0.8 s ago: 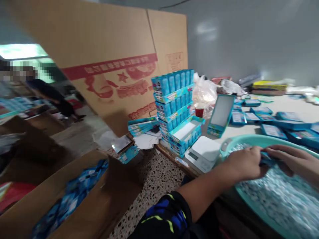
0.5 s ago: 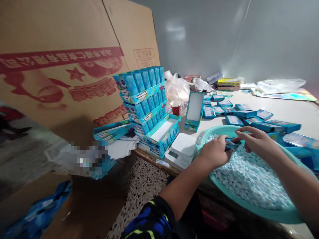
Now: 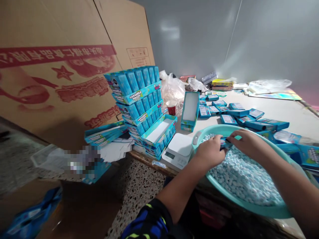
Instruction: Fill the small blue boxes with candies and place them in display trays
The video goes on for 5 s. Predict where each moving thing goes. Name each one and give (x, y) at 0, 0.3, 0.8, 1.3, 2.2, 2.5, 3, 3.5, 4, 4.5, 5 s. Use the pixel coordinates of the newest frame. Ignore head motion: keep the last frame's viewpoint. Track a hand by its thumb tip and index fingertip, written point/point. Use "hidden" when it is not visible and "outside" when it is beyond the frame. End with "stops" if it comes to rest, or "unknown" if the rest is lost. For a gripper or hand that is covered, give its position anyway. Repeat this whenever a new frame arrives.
small blue candy box: (225, 143) (225, 143) (227, 143) (188, 125) (187, 160) (191, 163) (194, 165) (194, 165) (194, 165) (194, 165) (190, 163)
left hand: (227, 150)/(223, 137) (227, 150)/(224, 137) (227, 150)/(224, 133) (192, 129)/(189, 123) (190, 169)/(178, 165) (202, 178)/(187, 169) (180, 166)/(179, 159) (184, 169)/(182, 161) (182, 171)/(182, 160) (177, 164)/(180, 156) (192, 172)/(190, 164)
right hand: (226, 137)/(229, 140) (227, 138)/(228, 145) (228, 129)/(228, 138) (222, 144)/(222, 148) (220, 159)/(220, 156) (220, 159)/(220, 157) (221, 158)/(221, 158) (220, 158)/(220, 159) (221, 159)/(220, 159) (219, 158)/(219, 158) (220, 166)/(218, 160)

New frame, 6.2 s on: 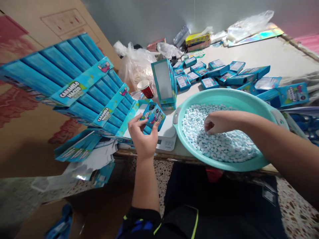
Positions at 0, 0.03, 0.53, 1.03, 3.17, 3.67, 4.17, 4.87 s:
small blue candy box: (153, 118) (153, 118) (158, 120) (158, 120) (158, 120) (153, 125) (152, 121) (171, 109)
left hand: (157, 123)/(147, 120) (158, 123)/(148, 121) (160, 139)/(149, 135) (126, 168)/(115, 171) unknown
right hand: (210, 133)/(207, 134) (210, 133)/(207, 134) (213, 131)/(206, 135) (209, 124)/(206, 127) (220, 118)/(208, 117) (211, 128)/(204, 126) (211, 127)/(204, 125) (209, 124)/(205, 122)

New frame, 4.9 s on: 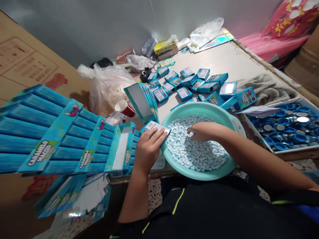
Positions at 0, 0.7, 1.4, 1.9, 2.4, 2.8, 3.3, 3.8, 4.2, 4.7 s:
small blue candy box: (156, 129) (156, 129) (143, 142) (146, 144) (146, 144) (146, 144) (145, 144) (152, 143) (164, 120) (168, 116)
left hand: (157, 140)/(169, 131) (159, 140)/(168, 129) (150, 145)/(135, 140) (161, 177)/(164, 175) (117, 197)/(108, 201) (117, 192)/(107, 202) (152, 145)/(130, 142) (156, 144)/(148, 138) (172, 131)/(182, 123) (175, 128)/(184, 121)
right hand: (192, 138)/(188, 135) (191, 138)/(188, 134) (192, 141)/(190, 137) (197, 148)/(194, 142) (200, 145)/(198, 144) (197, 142)/(197, 144) (197, 142)/(190, 139) (188, 134)/(184, 132) (181, 117)/(178, 122) (183, 116)/(181, 120)

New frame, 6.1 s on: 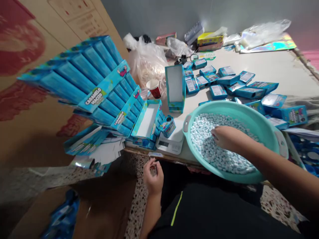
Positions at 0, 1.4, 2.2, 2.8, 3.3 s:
small blue candy box: (167, 126) (169, 127) (166, 128) (185, 117) (176, 122)
left hand: (158, 164)/(153, 160) (172, 133)/(166, 121) (173, 133)/(159, 126) (187, 128)/(198, 120) (180, 128)/(173, 119)
right hand: (217, 139)/(216, 141) (216, 141)/(211, 142) (215, 143)/(210, 137) stops

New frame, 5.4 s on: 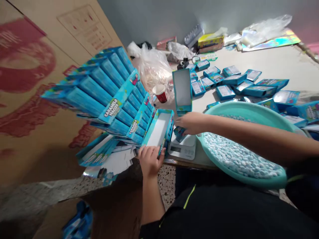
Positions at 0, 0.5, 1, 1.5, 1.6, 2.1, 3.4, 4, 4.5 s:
small blue candy box: (225, 92) (225, 92) (225, 92) (219, 90) (217, 86) (233, 131) (224, 119) (221, 117) (222, 122)
handful of pale blue candies: hidden hidden hidden hidden hidden hidden hidden (233, 135) (257, 117)
left hand: (164, 148)/(161, 148) (163, 147)/(161, 143) (162, 142)/(161, 138) (161, 142)/(160, 140) (162, 144)/(159, 142) (244, 147)/(225, 114) (233, 126)/(223, 112) (229, 125)/(222, 111) (227, 127)/(225, 115)

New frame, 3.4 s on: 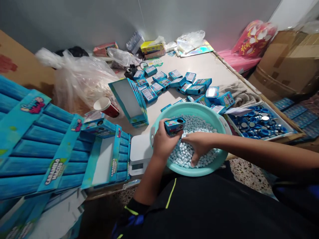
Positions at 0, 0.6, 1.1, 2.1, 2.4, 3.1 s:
small blue candy box: (174, 125) (172, 123) (173, 128) (180, 129) stops
handful of pale blue candies: hidden (183, 139) (189, 122) (192, 121) (192, 122) (191, 125)
left hand: (181, 131)/(169, 120) (177, 130)/(169, 120) (177, 133)/(172, 122) (187, 136)/(182, 123) (188, 137)/(182, 122) (189, 139)/(183, 124)
right hand: (193, 168)/(181, 144) (185, 153)/(180, 145) (180, 116)/(182, 116) (195, 102)/(191, 114) (194, 104)/(190, 117) (188, 114)/(188, 126)

